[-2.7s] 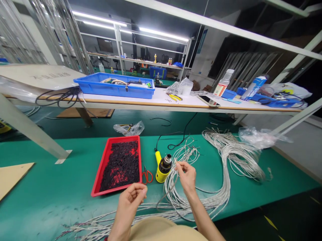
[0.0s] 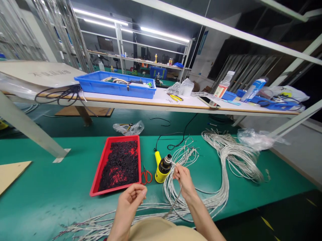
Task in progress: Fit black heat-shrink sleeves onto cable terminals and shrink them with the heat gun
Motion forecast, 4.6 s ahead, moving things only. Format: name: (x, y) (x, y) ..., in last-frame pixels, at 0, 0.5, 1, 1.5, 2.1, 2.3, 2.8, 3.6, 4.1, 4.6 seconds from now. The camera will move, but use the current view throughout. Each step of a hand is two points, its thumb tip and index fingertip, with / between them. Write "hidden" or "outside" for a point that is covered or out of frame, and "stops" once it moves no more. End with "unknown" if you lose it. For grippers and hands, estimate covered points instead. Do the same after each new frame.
right hand: (177, 162)/(177, 174) (176, 164)/(178, 176) (178, 165)/(178, 177) (179, 164)/(179, 176) (176, 161)/(177, 173) (176, 161)/(176, 172) (175, 159)/(175, 170) (176, 162)/(175, 172) (178, 166)/(175, 170) (174, 163)/(173, 166)

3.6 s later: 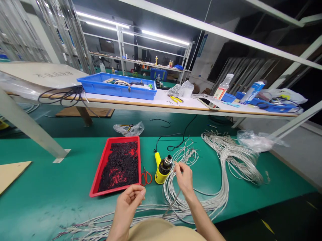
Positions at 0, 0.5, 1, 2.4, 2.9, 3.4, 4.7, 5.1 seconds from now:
white cable with terminals: (180, 191) (182, 193) (179, 191) (180, 191) (186, 184) (178, 194) stops
white cable with terminals: hidden hidden hidden hidden hidden (100, 226) (128, 183) (127, 200)
left hand: (147, 189)/(145, 191) (150, 190)/(148, 191) (147, 190)/(145, 191) (147, 190)/(145, 191) (124, 183)/(124, 184) (101, 217)/(98, 217) (115, 188)/(115, 182) (126, 189)/(127, 196)
right hand: (176, 162)/(175, 173) (178, 166)/(175, 170) (174, 164)/(173, 167) (176, 162)/(178, 173) (191, 166)/(190, 173) (174, 187)/(175, 186) (137, 193)/(129, 196) (133, 196)/(130, 184)

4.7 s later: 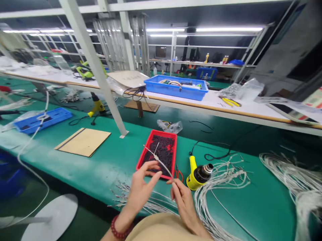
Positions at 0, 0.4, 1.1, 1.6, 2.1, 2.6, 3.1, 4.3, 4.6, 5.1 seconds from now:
white cable with terminals: (167, 171) (166, 184) (170, 188) (170, 191) (173, 189) (174, 194) (176, 194) (169, 196) stops
left hand: (159, 170)/(159, 165) (166, 175)/(166, 182) (171, 182)/(171, 189) (172, 185)/(172, 192) (174, 196)/(175, 197) (147, 160)/(146, 159) (153, 162)/(151, 159) (163, 170)/(161, 166) stops
right hand: (173, 183)/(166, 182) (171, 184)/(170, 172) (173, 176)/(170, 171) (170, 180)/(167, 177) (173, 187)/(172, 193) (174, 188)/(171, 194) (177, 189)/(173, 192) (172, 200)/(168, 195) stops

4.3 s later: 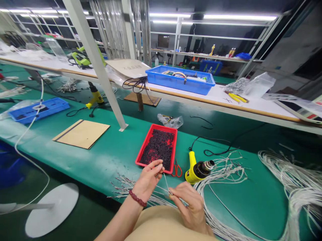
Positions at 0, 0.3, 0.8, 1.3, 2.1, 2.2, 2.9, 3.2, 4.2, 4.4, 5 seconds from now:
right hand: (172, 195)/(168, 191) (172, 195)/(168, 191) (172, 193)/(168, 189) (172, 193)/(168, 190) (171, 193)/(166, 189) (171, 193)/(167, 190) (170, 194)/(166, 191) (170, 194)/(165, 190) (173, 190)/(168, 192) (173, 189)/(169, 193) (176, 187)/(171, 194)

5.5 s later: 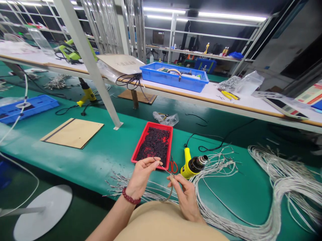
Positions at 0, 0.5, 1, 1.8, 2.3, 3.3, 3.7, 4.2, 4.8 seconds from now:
small black heat-shrink sleeve: (161, 165) (162, 165) (163, 168) (165, 169) (166, 170) (169, 172) (171, 173) stops
left hand: (160, 162)/(160, 159) (161, 163)/(162, 164) (163, 164)/(163, 165) (164, 164)/(166, 163) (165, 167)/(164, 169) (168, 169)/(168, 173) (169, 170)/(171, 173) stops

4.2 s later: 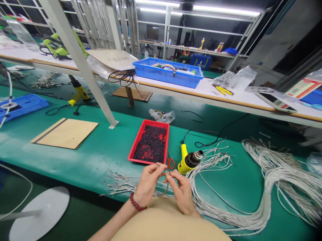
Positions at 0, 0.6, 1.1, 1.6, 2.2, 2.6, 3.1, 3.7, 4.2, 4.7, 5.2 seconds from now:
white cable with terminals: (168, 183) (168, 184) (168, 184) (172, 183) (216, 180) (198, 181) (188, 185) (186, 186) (186, 186) (213, 179) (204, 173)
small black heat-shrink sleeve: (167, 169) (167, 169) (167, 169) (172, 168) (225, 162) (199, 164) (186, 168) (183, 169) (183, 169) (217, 161) (208, 156)
left hand: (165, 166)/(166, 169) (166, 167)/(167, 169) (166, 167)/(168, 169) (167, 169)/(169, 164) (172, 170)/(172, 169) (179, 172)/(178, 166) (175, 169)/(173, 162) (173, 169)/(173, 167) (175, 169)/(173, 166) (171, 166)/(169, 164) (170, 165)/(169, 166)
right hand: (168, 176)/(164, 181) (168, 176)/(164, 181) (168, 176)/(164, 181) (173, 174)/(168, 178) (225, 166)/(217, 172) (200, 170)/(193, 172) (189, 175)/(180, 176) (186, 177)/(178, 177) (186, 177)/(178, 178) (218, 165)/(210, 166) (210, 159)/(203, 160)

